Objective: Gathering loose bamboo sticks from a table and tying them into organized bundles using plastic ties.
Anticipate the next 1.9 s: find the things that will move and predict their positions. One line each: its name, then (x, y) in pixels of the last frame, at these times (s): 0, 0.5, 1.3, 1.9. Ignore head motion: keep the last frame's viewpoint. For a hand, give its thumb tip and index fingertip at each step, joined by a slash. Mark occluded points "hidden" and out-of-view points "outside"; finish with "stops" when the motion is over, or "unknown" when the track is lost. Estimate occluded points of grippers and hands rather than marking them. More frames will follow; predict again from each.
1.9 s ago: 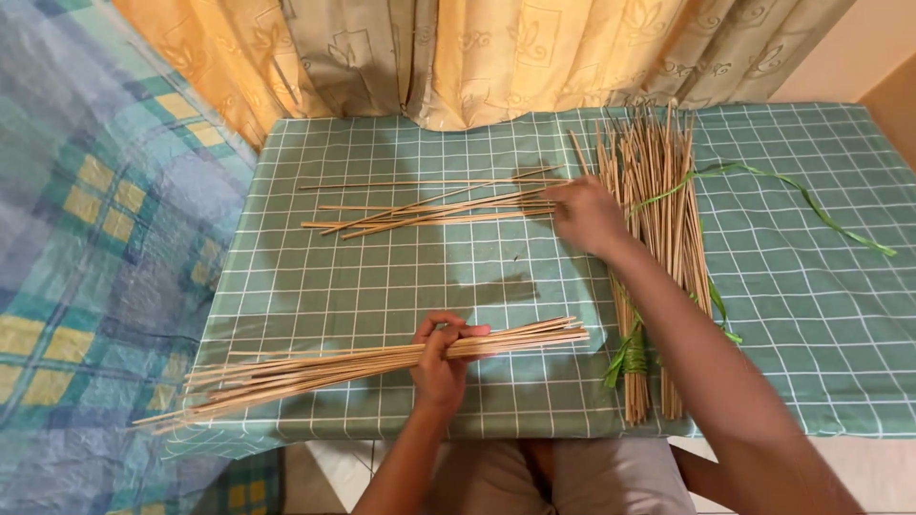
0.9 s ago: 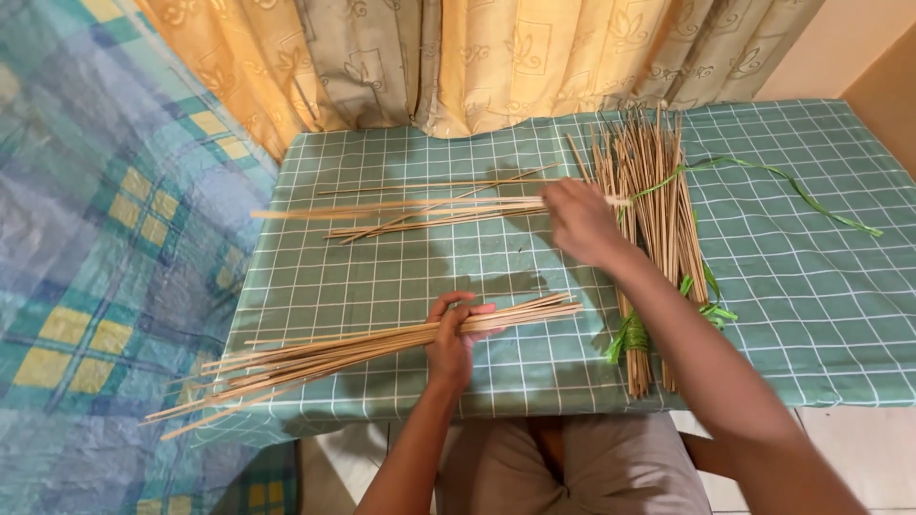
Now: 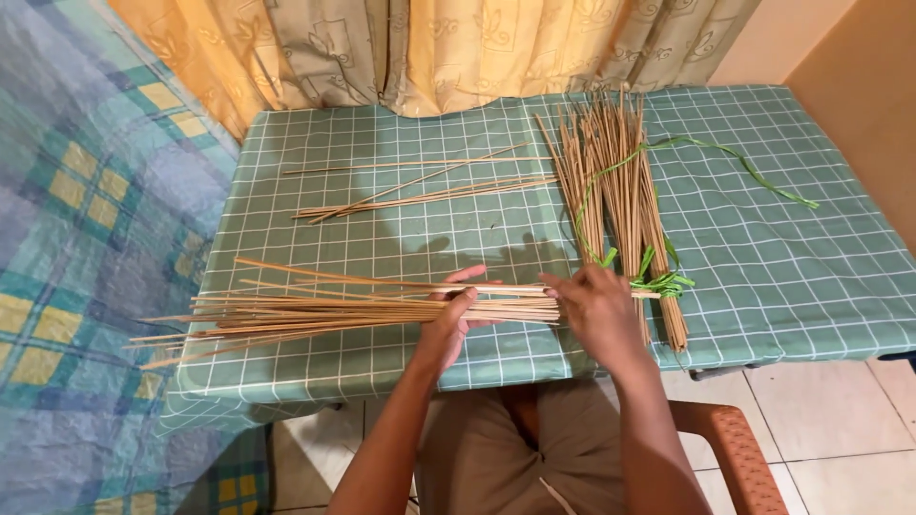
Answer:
large bundle of bamboo sticks: (365, 312) (369, 312) (375, 308) (405, 310)
left hand: (475, 291)/(483, 268) (448, 278)/(457, 276) stops
right hand: (552, 297)/(547, 294) (585, 275)/(582, 254) (595, 298)/(592, 269) (566, 303)/(575, 265)

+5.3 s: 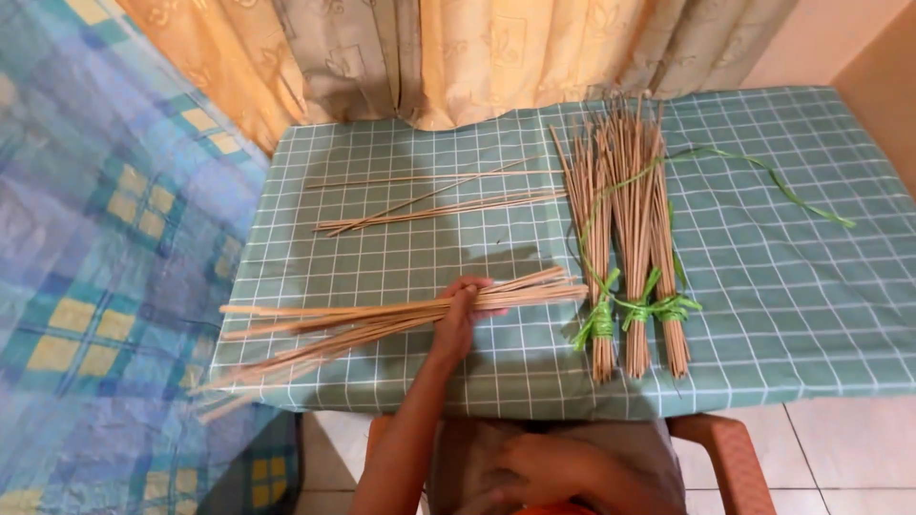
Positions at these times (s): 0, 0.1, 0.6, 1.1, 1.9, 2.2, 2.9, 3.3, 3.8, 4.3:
large bundle of bamboo sticks: (401, 316) (397, 313) (397, 304) (390, 307) (388, 309) (388, 305) (400, 306) (409, 306) (411, 317) (435, 338)
few thin bamboo sticks: (439, 212) (439, 212) (439, 212) (429, 215) (414, 234) (451, 201) hidden hidden hidden hidden
left hand: (475, 289)/(489, 286) (472, 284)/(488, 285) (470, 279)/(485, 277) (475, 282)/(489, 278) (479, 279)/(495, 277) (478, 273)/(488, 259) (463, 273)/(474, 282) (466, 276)/(475, 285) (473, 280)/(484, 289) (509, 298)/(526, 316)
right hand: (497, 492)/(499, 477) (507, 483)/(503, 456) (573, 274)/(571, 243) (543, 219)/(533, 192) (515, 227)/(500, 207) (581, 249)/(568, 235) (596, 272)/(603, 261) (600, 288)/(596, 259) (586, 275)/(583, 252) (576, 270)/(584, 258)

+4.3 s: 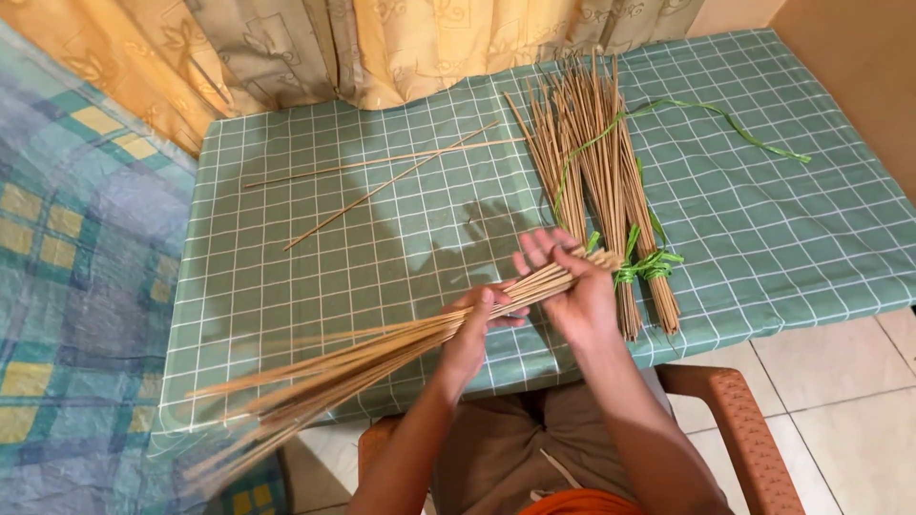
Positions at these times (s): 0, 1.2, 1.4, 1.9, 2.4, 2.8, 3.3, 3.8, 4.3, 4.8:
large bundle of bamboo sticks: (408, 340) (387, 333) (365, 334) (364, 337) (365, 326) (359, 329) (356, 322) stops
pair of thin bamboo sticks: (392, 170) (392, 170) (392, 170) (392, 170) (382, 176) (379, 189) (379, 207) (423, 281) hidden hidden
left hand: (483, 288)/(504, 305) (462, 294)/(488, 289) (441, 290)/(466, 285) (439, 290)/(463, 285) (430, 289)/(455, 281) (434, 287)/(456, 281) (435, 278)/(447, 252) (454, 285)/(464, 260) (435, 272)/(445, 276) (425, 273)/(441, 272)
right hand: (553, 250)/(561, 237) (595, 249)/(571, 246) (633, 229)/(621, 223) (556, 126)/(545, 117) (497, 161)/(467, 140) (488, 170)/(475, 157) (501, 178)/(484, 172) (576, 269)/(546, 267) (568, 250)/(575, 238) (586, 246)/(579, 233)

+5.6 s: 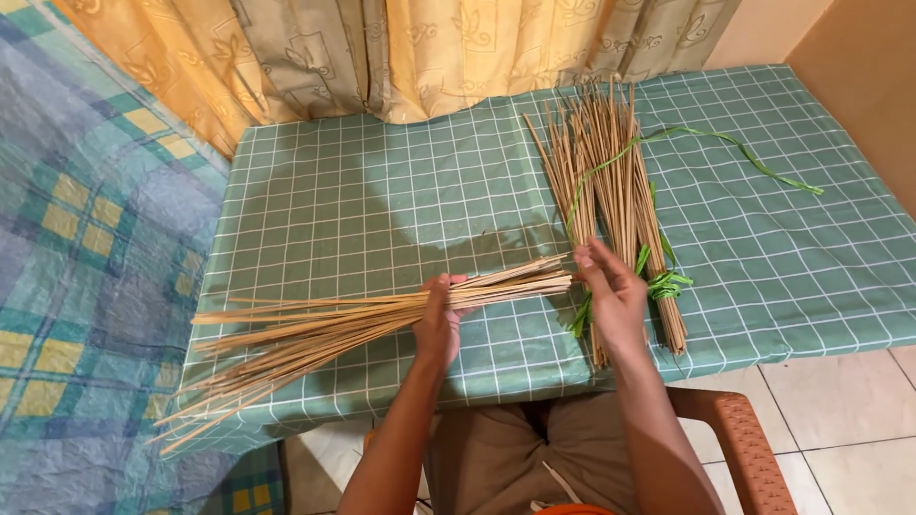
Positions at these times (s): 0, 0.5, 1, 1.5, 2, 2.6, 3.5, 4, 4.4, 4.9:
large bundle of bamboo sticks: (379, 315) (399, 326) (425, 340) (413, 326) (379, 328) (378, 322) (397, 333) (419, 325) (415, 333) (410, 334)
long green plastic tie: (635, 140) (635, 140) (635, 140) (635, 140) (635, 140) (637, 139) (635, 152) (620, 159) (614, 171) (613, 174)
left hand: (442, 277)/(460, 279) (465, 284)/(485, 290) (485, 300)/(519, 316) (473, 300)/(503, 304) (444, 294)/(469, 295) (447, 293)/(473, 295) (474, 307)/(502, 316) (470, 303)/(500, 311) (490, 311)/(516, 315) (487, 309)/(514, 313)
right hand: (582, 262)/(588, 236) (558, 268)/(553, 253) (656, 282)/(609, 269) (624, 277)/(587, 273) (652, 247)/(651, 240) (657, 235)/(668, 249) (654, 239)/(665, 229) (577, 277)/(579, 261) (543, 310)/(527, 296) (535, 323)/(517, 306)

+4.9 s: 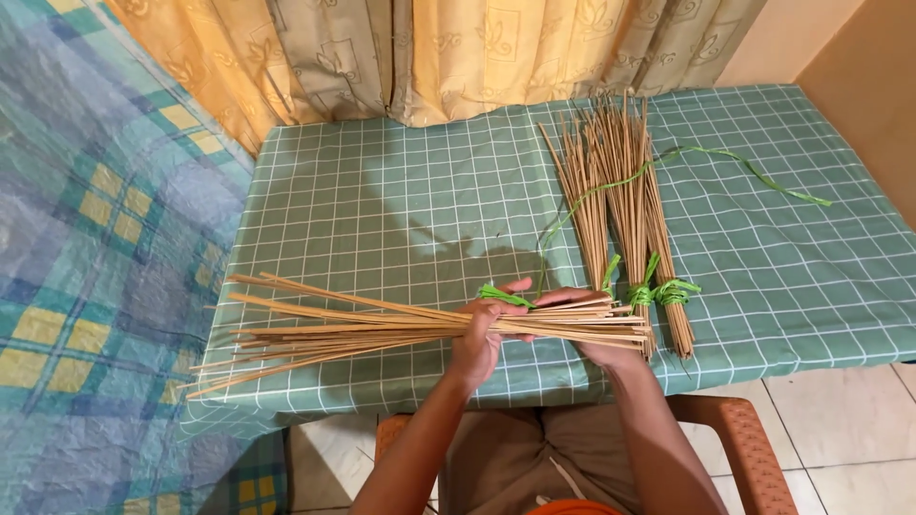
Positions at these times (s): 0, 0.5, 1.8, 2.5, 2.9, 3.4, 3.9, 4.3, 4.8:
large bundle of bamboo sticks: (426, 326) (429, 328) (421, 318) (417, 320) (418, 295) (392, 284) (381, 297) (393, 317) (443, 294)
long green plastic tie: (627, 180) (631, 181) (627, 187) (628, 191) (626, 200) (616, 216) (555, 266) (553, 265) (543, 276)
left hand: (501, 305)/(527, 310) (502, 308)/(529, 311) (490, 299)/(516, 301) (485, 295)/(511, 298) (490, 257)/(520, 253) (495, 240)/(507, 247) (513, 267)/(534, 281) (501, 270)/(515, 264) (496, 271)/(506, 270)
right hand: (548, 319)/(531, 303) (546, 318)/(537, 301) (531, 321)/(534, 328) (534, 324)/(534, 334) (540, 315)/(524, 295) (571, 310)/(551, 297) (567, 250)/(545, 252) (564, 242)/(542, 243) (559, 267)/(541, 265)

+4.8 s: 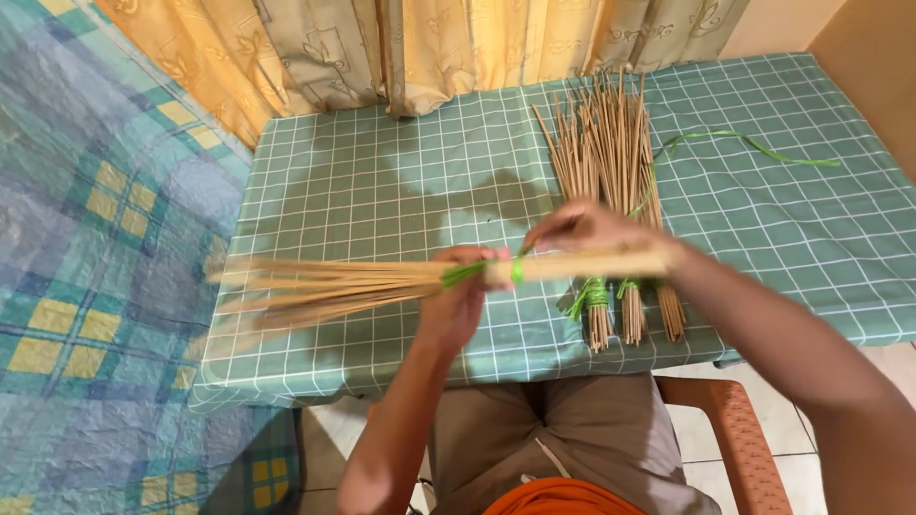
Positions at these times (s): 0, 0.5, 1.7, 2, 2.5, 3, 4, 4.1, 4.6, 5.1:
large bundle of bamboo sticks: (422, 278) (392, 253) (332, 288) (398, 278) (401, 325) (398, 287) (383, 287) (383, 297) (384, 323) (359, 321)
long green plastic tie: (522, 257) (550, 257) (506, 276) (539, 305) (573, 330) (556, 308) (521, 250) (555, 305) (552, 352) (543, 300)
left hand: (475, 254)/(486, 252) (513, 234)/(518, 239) (457, 219)/(463, 216) (512, 286)/(516, 289) (540, 349)/(545, 346) (529, 292)/(533, 295) (481, 245)/(487, 247) (514, 285)/(509, 293) (510, 311)/(507, 325) (527, 285)/(529, 290)
right hand: (540, 249)/(522, 246) (574, 228)/(553, 228) (558, 301)/(573, 311) (595, 257)/(594, 256) (597, 269)/(587, 252) (601, 284)/(590, 273) (599, 303)/(585, 298) (610, 275)/(584, 269) (582, 280)/(571, 284) (565, 280)/(567, 273)

